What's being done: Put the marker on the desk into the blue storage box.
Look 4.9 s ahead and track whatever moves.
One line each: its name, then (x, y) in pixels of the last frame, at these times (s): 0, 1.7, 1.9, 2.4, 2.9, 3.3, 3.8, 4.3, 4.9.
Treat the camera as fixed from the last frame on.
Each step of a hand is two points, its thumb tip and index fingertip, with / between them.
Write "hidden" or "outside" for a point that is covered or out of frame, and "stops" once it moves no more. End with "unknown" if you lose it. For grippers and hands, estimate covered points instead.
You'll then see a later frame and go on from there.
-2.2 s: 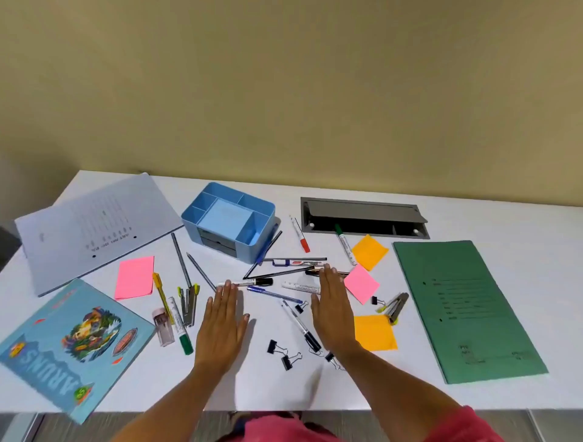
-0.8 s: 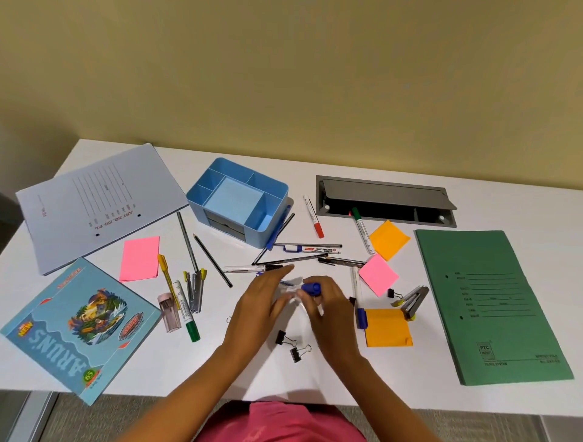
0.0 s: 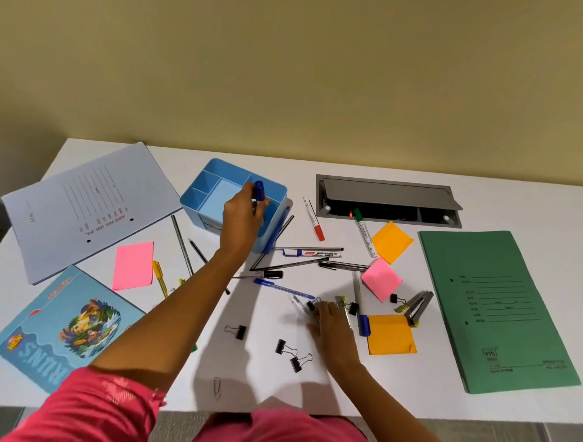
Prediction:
black-capped white marker: (305, 309) (264, 221) (265, 218) (268, 215) (268, 215) (268, 215) (268, 215) hidden hidden
black-capped white marker: (258, 274) (258, 273) (258, 274) (260, 275) (257, 271) (252, 271) (244, 266) (231, 261) (238, 258)
blue-capped white marker: (360, 305) (360, 305) (360, 305) (360, 305) (358, 291) (359, 293) (340, 229) (260, 213) (263, 203)
left hand: (267, 199)/(255, 190) (239, 268)/(241, 260) (236, 279)/(241, 266) (245, 285)/(248, 272) (231, 291)/(242, 271) (232, 289)/(239, 272) (232, 281)/(233, 269) (227, 274)/(229, 260) (231, 273)/(239, 257)
right hand: (310, 324)/(314, 308) (250, 201)/(247, 202) (254, 199)/(260, 192) (321, 263)/(321, 249) (362, 305)/(369, 301) (362, 308)/(362, 315) (345, 240)/(348, 235) (265, 201)/(265, 194) (253, 219)/(255, 211)

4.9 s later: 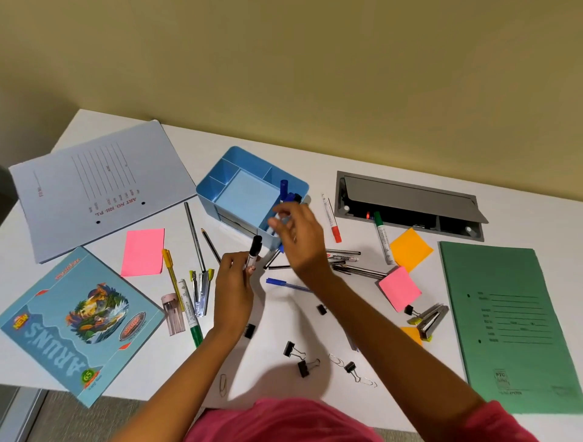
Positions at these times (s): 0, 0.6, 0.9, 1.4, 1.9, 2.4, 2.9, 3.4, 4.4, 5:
black-capped white marker: (252, 254) (289, 208) (280, 218) (285, 214) (285, 214) (285, 214) hidden hidden hidden hidden
red-capped white marker: (331, 219) (331, 219) (331, 219) (325, 205) (332, 219) (345, 203) (287, 216) stops
green-capped white marker: (383, 238) (383, 238) (383, 238) (383, 238) (383, 238) (383, 238) (383, 238) (383, 238) (374, 226) (350, 225)
left hand: (245, 271)/(253, 254) (252, 276)/(253, 261) (252, 277)/(257, 266) (248, 296)/(252, 275) (259, 305)/(244, 277) (249, 301)/(227, 274) (271, 299)/(254, 274) (253, 298)/(242, 270) (259, 298)/(250, 272) (258, 299)/(249, 272)
right hand: (274, 219)/(277, 209) (303, 194)/(302, 179) (284, 213)/(281, 198) (329, 206)/(331, 199) (334, 234)/(340, 233) (358, 209)/(361, 206) (289, 209)/(294, 209) (288, 215)/(302, 202) (382, 247)/(377, 250) (316, 224)/(319, 221)

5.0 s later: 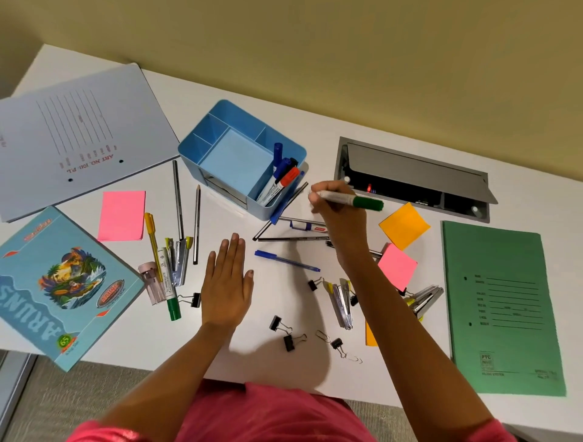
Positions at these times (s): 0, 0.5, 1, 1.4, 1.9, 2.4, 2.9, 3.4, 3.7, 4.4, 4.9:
green-capped white marker: (350, 200) (277, 167) (267, 173) (267, 173) (267, 173) (267, 173) (267, 173) (267, 178) (267, 181) hidden hidden
blue-capped marker with red logo: (312, 227) (312, 227) (312, 227) (308, 229) (329, 172) (268, 171) (276, 186) (271, 171) (271, 187) hidden hidden
left hand: (247, 271)/(238, 242) (246, 270)/(238, 242) (247, 271)/(238, 243) (247, 270)/(238, 242) (247, 271)/(238, 242) (247, 270)/(237, 241) (266, 213)/(246, 183) (282, 166)/(262, 149) (282, 174)/(273, 167) (289, 170)/(286, 159) (306, 168)/(292, 161)
right hand: (312, 196)/(315, 192) (265, 170)/(280, 169) (323, 181)/(323, 180) (311, 229)/(313, 221) (333, 172)/(355, 157) (266, 174)/(279, 147) (296, 150)/(295, 139) (281, 158)/(269, 161) (282, 166)/(275, 164) (283, 170)/(280, 164) (309, 166)/(300, 163)

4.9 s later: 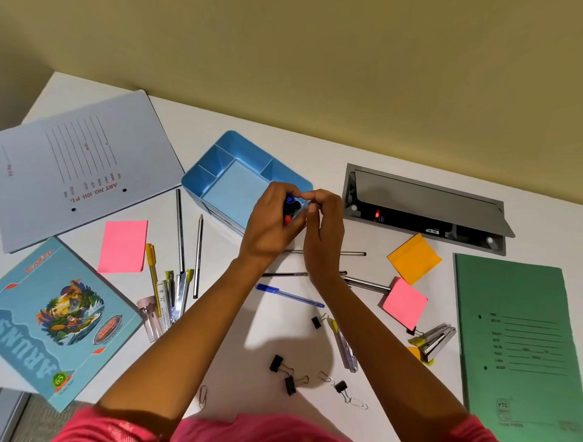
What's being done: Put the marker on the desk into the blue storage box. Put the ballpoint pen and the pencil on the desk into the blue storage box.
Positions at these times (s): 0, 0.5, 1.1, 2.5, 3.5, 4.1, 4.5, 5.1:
red-capped white marker: (288, 219) (283, 223) hidden hidden (266, 283) stops
blue ballpoint pen: (291, 295) (291, 295) (291, 295) (291, 295) (291, 295) (280, 289) (281, 264) (217, 162)
left hand: (311, 207)/(297, 197) (230, 213)/(234, 190) (220, 257)/(210, 237) (224, 262)/(227, 244) (247, 313)/(240, 277) (252, 323)/(237, 288) (254, 321)/(237, 287) (230, 235)/(223, 207)
right hand: (315, 204)/(305, 200) (280, 197)/(295, 179) (256, 213)/(261, 212) (265, 229)/(269, 215) (312, 291)/(311, 284) (290, 297)/(289, 294) (279, 271)/(284, 254) (211, 167)/(233, 150)

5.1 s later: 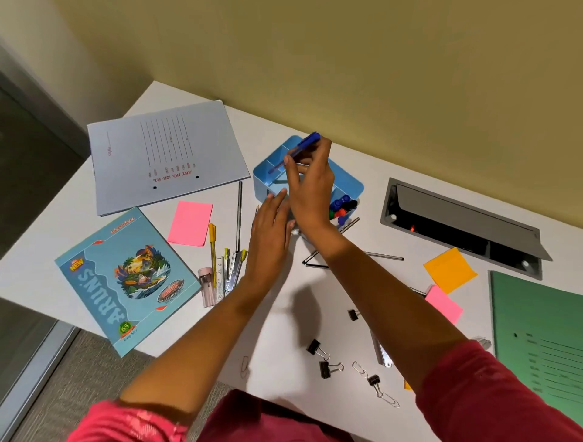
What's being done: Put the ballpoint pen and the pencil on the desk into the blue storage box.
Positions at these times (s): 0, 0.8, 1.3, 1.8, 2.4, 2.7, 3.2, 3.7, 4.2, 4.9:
blue storage box: (305, 180) (312, 195) (314, 203) stops
blue ballpoint pen: (295, 152) (297, 180) (282, 204) stops
yellow ballpoint pen: (213, 252) (213, 252) (213, 252) (213, 237) (216, 244) (217, 230) (262, 176) (288, 196) stops
left hand: (292, 218)/(288, 194) (318, 233)/(307, 215) (316, 269)/(316, 247) (223, 252)/(220, 249) (216, 244)/(208, 243) (219, 234)/(214, 231) (262, 177)/(261, 169) (271, 203)/(271, 189) (260, 268)/(263, 254) (264, 306)/(273, 295)
right hand: (291, 155)/(310, 144) (295, 182)/(303, 159) (293, 210)/(288, 189) (313, 238)/(311, 230) (336, 310)/(335, 302) (347, 317)/(344, 308) (334, 308)/(331, 297) (340, 308)/(338, 298) (344, 248)/(355, 243) (360, 245)/(366, 240)

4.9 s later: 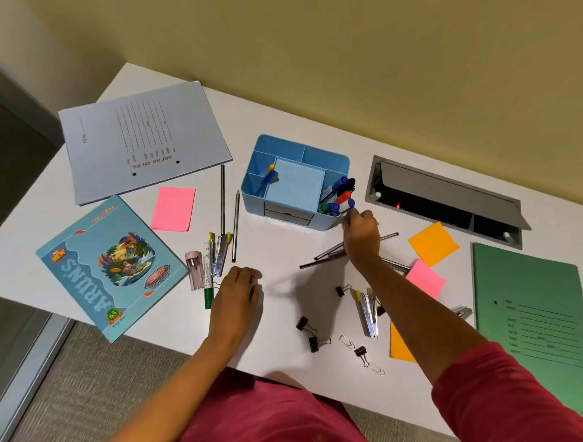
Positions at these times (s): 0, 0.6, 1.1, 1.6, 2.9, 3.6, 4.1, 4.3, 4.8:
blue ballpoint pen: (349, 215) (398, 183) (260, 175) (243, 184) stops
green-capped white marker: (208, 277) (208, 277) (208, 277) (208, 277) hidden (229, 277) (232, 278) (238, 274) (231, 265)
silver and yellow stapler: (220, 254) (220, 254) (220, 254) (220, 254) (225, 245) (227, 250) (229, 251) (232, 248) (232, 246)
silver and yellow stapler: (367, 313) (367, 313) hidden hidden (354, 277) (360, 288) (358, 287) (351, 270) (350, 264)
black binder clip: (302, 324) (302, 324) (302, 324) (302, 324) (302, 324) (322, 298) (332, 291) (329, 287) (328, 287)
black binder clip: (314, 344) (314, 344) (314, 344) (314, 344) (314, 344) (314, 344) (314, 344) (326, 302) (324, 299)
left hand: (251, 287)/(259, 276) (232, 279)/(239, 274) (241, 280)/(249, 273) (246, 284)/(254, 277) (249, 294)/(244, 265) (255, 304)/(254, 272) (246, 313)/(223, 283) (253, 307)/(231, 278) (256, 297)/(254, 271)
right hand: (345, 224)/(351, 218) (406, 189)/(408, 183) (264, 178)/(256, 167) (308, 196)/(301, 180) (347, 287)/(357, 268) (313, 314)/(313, 286) (347, 323)/(377, 307) (337, 294)/(366, 279) (353, 278)/(358, 275)

